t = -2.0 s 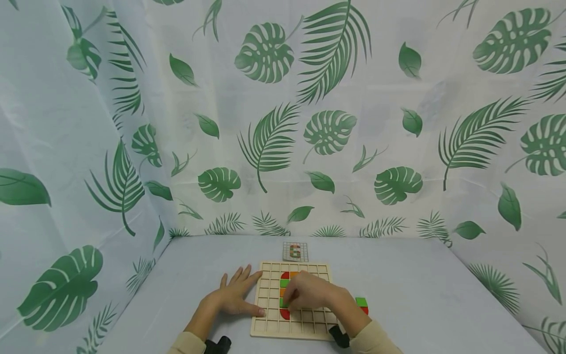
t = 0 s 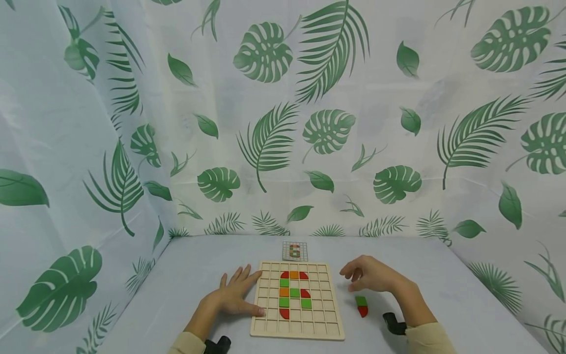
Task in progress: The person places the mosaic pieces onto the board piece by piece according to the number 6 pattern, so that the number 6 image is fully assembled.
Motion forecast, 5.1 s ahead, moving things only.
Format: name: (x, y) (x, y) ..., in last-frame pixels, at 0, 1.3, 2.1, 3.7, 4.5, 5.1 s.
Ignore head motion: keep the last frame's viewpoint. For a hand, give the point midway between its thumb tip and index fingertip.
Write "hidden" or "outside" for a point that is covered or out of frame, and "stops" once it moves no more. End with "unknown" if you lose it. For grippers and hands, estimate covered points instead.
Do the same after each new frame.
green square mosaic tile: (361, 301) (360, 301) (358, 300) (339, 286) (323, 279) (310, 285)
right hand: (353, 283) (369, 299) (367, 299) (346, 284) (330, 277) (318, 282)

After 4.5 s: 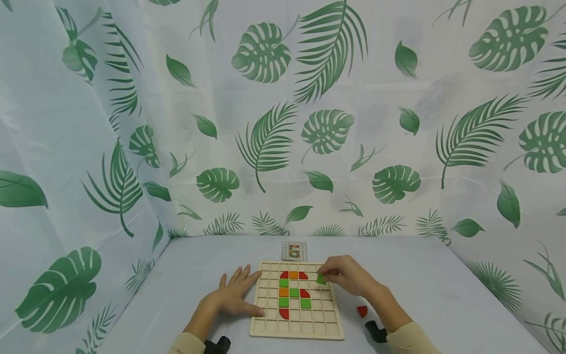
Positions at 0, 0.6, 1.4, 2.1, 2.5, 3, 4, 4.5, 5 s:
green square mosaic tile: (322, 279) (309, 285) (299, 296) (295, 308) (295, 312) stops
right hand: (329, 277) (317, 282) (306, 293) (303, 303) (302, 307) (302, 311) (304, 305) (317, 286) (327, 281)

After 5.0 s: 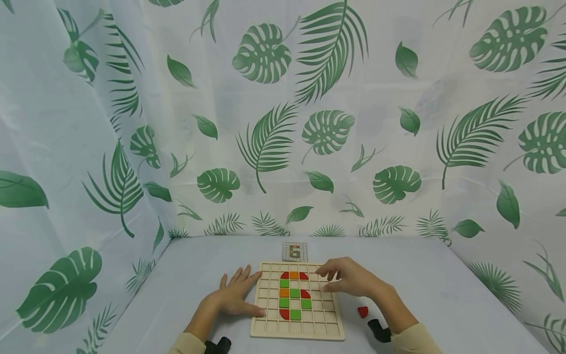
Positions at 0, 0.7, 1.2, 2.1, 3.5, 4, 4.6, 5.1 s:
red quarter-circle mosaic tile: (363, 312) (363, 312) (363, 312) (359, 309) (336, 286) (327, 285) (320, 289) (315, 295)
right hand: (327, 281) (343, 278) (352, 284) (369, 309) (345, 286) (336, 282) (329, 286) (324, 292)

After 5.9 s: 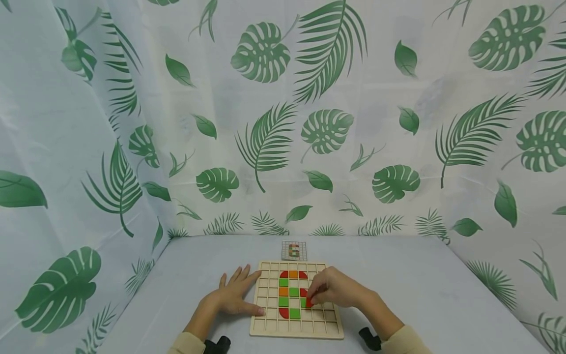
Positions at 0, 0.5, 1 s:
red quarter-circle mosaic tile: (309, 303) (307, 309) (306, 314)
right hand: (318, 300) (315, 307) (314, 312)

